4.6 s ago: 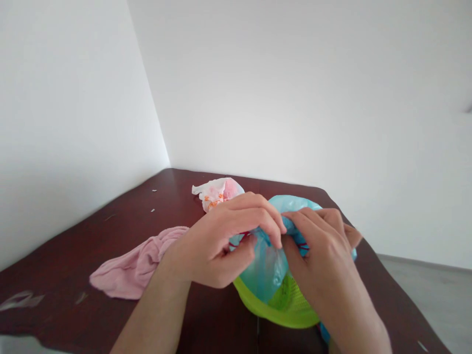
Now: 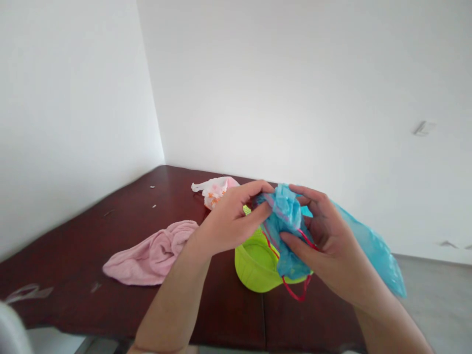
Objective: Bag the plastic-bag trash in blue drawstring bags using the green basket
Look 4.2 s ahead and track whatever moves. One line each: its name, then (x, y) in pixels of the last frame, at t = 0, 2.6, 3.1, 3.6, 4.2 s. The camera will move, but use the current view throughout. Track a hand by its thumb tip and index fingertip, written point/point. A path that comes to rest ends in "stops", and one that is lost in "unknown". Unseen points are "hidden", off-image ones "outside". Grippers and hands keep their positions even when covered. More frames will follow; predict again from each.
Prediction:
blue bag with red drawstring: (306, 236) (223, 201) (284, 220) (291, 212) (290, 233)
right hand: (280, 231)/(290, 192) (424, 128)/(372, 139) (362, 193)/(351, 204) (351, 190)/(338, 198) (338, 214)/(331, 228)

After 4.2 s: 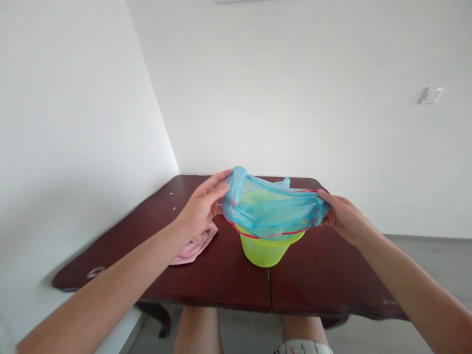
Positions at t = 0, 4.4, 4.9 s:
blue bag with red drawstring: (271, 208) hidden (264, 223)

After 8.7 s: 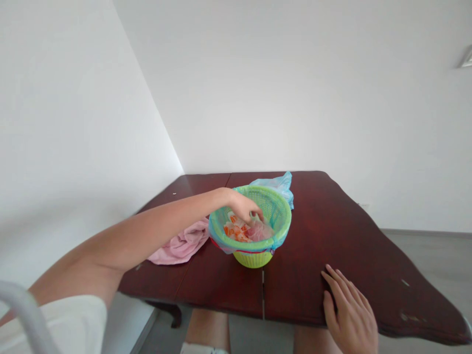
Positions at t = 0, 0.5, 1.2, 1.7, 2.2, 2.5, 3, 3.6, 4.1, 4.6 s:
left hand: (250, 229)/(260, 226) (252, 243)/(252, 234) (249, 224)/(250, 223) (198, 270)/(203, 269) (206, 289)/(213, 285) (211, 284)/(212, 276) (237, 247)/(246, 242) (233, 241)/(238, 243) (226, 230)/(227, 228) (228, 239)/(229, 239)
right hand: (326, 293)/(323, 271) (327, 294)/(323, 270) (328, 292)/(323, 271) (328, 290)/(323, 272) (328, 287)/(321, 272) (327, 287)/(321, 272) (326, 288)/(321, 271) (327, 287)/(322, 272) (275, 258)/(274, 248) (253, 257)/(247, 257)

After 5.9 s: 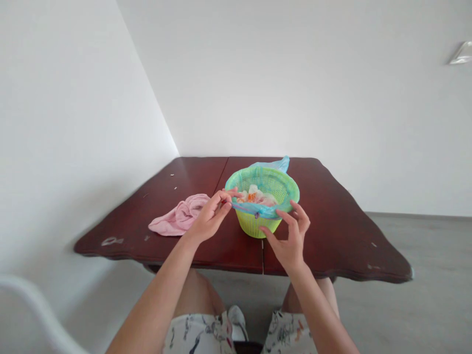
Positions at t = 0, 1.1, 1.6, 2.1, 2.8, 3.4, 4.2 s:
left hand: (232, 205)/(230, 209) (225, 205)/(232, 198) (225, 197)/(232, 196) (228, 200)/(230, 197) (234, 203)/(233, 204) (231, 194)/(228, 187) (215, 179)/(217, 183)
right hand: (266, 224)/(278, 213) (296, 210)/(298, 213) (301, 201)/(297, 200) (294, 210)/(293, 201) (295, 211)/(293, 210) (289, 208)/(286, 202) (302, 193)/(301, 194)

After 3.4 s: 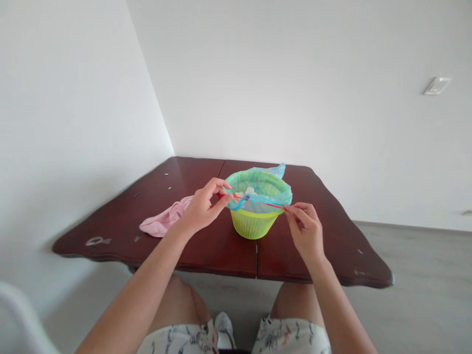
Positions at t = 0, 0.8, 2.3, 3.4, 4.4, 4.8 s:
left hand: (232, 196)/(228, 189) (215, 181)/(216, 185) (247, 172)/(247, 178) (234, 180)/(224, 181) (217, 172)/(214, 174) (207, 166)/(203, 165)
right hand: (286, 213)/(283, 207) (298, 199)/(296, 200) (272, 173)/(273, 163) (297, 192)/(300, 185) (299, 190)/(303, 188) (315, 190)/(320, 186)

